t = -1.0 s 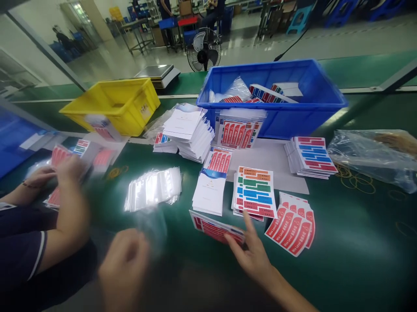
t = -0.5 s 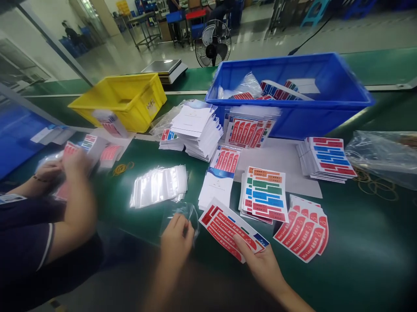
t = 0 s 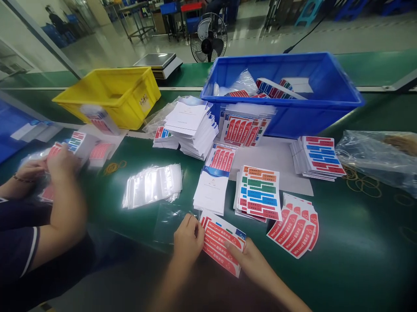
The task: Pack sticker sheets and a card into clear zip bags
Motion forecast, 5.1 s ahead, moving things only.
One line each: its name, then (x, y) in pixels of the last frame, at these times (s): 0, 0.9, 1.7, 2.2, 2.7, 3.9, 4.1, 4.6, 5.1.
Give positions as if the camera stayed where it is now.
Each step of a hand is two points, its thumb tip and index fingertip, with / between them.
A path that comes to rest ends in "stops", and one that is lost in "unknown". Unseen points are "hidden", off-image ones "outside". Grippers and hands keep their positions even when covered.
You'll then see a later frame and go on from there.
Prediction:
set of sticker sheets and card: (222, 244) (219, 249) (206, 244) (197, 220) (213, 228) (215, 246) (212, 238) (213, 245) (212, 244)
clear zip bag: (171, 225) (172, 226) (177, 222) (198, 221) (213, 228) (215, 245) (212, 237) (213, 243) (212, 242)
left hand: (197, 223)/(199, 231) (197, 229)/(200, 234) (195, 238)/(199, 246) (194, 247)/(196, 245) (194, 233)/(193, 240) (204, 246)/(206, 254) (203, 248)/(203, 245) (200, 246)/(204, 251) (200, 246)/(204, 253)
right hand: (226, 239)/(225, 242) (220, 252)/(223, 256) (211, 246)/(204, 234) (203, 237)/(204, 242) (225, 246)/(220, 241) (226, 243)/(224, 252) (225, 241)/(224, 240) (227, 243)/(226, 253) (229, 242)/(226, 250)

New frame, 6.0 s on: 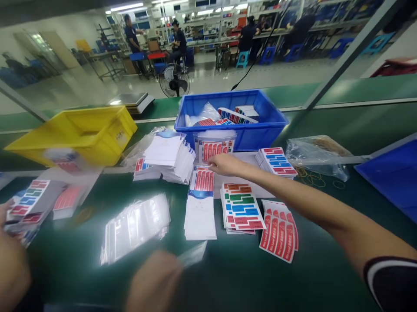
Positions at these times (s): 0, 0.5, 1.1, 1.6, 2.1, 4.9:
set of sticker sheets and card: (191, 256) (194, 239) (198, 219) (214, 149) stops
clear zip bag: (191, 256) (194, 239) (198, 218) (214, 145) stops
right hand: (207, 170)/(208, 171) (201, 167)/(202, 163) (213, 150)/(213, 147) (231, 141)/(230, 141) (217, 168)/(220, 165) (194, 217)/(193, 193)

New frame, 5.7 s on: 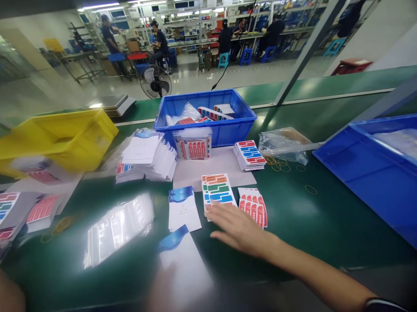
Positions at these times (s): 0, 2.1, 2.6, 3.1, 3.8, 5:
white and blue card: (184, 264) hidden hidden (229, 249) (213, 249) (219, 237)
multicolored sticker sheet: (218, 191) hidden hidden (219, 268) hidden (187, 240)
red curved sticker sheet: (252, 211) (263, 225) (253, 208) (264, 273) hidden (198, 254)
clear zip bag: hidden hidden hidden hidden (131, 224) (122, 220)
right hand: (214, 240)/(205, 221) (267, 216)/(276, 224) (257, 192)/(256, 196) (258, 241)/(264, 253) (214, 255)/(208, 233) (209, 241)/(203, 233)

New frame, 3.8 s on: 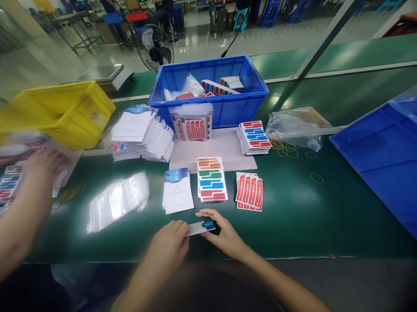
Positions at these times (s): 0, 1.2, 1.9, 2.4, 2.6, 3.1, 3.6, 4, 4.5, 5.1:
white and blue card: (201, 227) (208, 218) (203, 226) (202, 225) (201, 225) (202, 227) (203, 226) (200, 226) (196, 228) (198, 223)
multicolored sticker sheet: hidden (175, 218) (181, 223) (183, 226) (183, 228) (182, 230) (182, 228) (178, 231) (174, 232) (181, 226)
red curved sticker sheet: hidden (186, 230) (194, 243) (192, 243) (192, 246) (192, 247) (193, 246) (190, 247) (188, 248) (186, 246)
clear zip bag: (121, 200) (111, 197) (171, 216) (182, 227) (174, 227) (181, 226) (181, 225) (179, 226) (177, 227) (172, 233)
left hand: (185, 236)/(192, 237) (120, 215)/(122, 216) (188, 242)/(192, 242) (193, 245)/(195, 254) (195, 245)/(196, 256) (196, 248)/(195, 258) (196, 244)/(197, 246) (192, 243)/(196, 250) (177, 241)/(180, 250) (167, 242)/(169, 256)
right hand: (202, 232)/(198, 213) (197, 220)/(193, 212) (195, 232)/(191, 234) (197, 238)/(192, 239) (197, 239)/(194, 247) (198, 239)/(198, 250) (200, 240)/(198, 247) (199, 243)/(198, 250) (191, 243)/(190, 250) (196, 237)/(196, 247)

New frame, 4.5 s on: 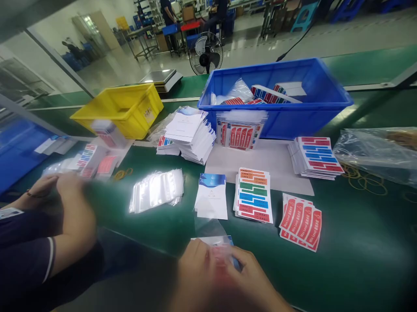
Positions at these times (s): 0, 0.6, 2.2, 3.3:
white and blue card: (229, 244) (234, 239) (238, 253) (247, 248)
multicolored sticker sheet: (210, 241) (218, 238) hidden (228, 237)
red curved sticker sheet: (220, 263) (219, 261) (240, 251) (228, 260)
clear zip bag: (212, 237) (208, 241) hidden (184, 239)
left hand: (210, 251)/(212, 261) (200, 248)/(201, 263) unknown
right hand: (223, 258)/(221, 265) (230, 254)/(229, 265) (241, 257)/(231, 248) (232, 254)/(233, 252)

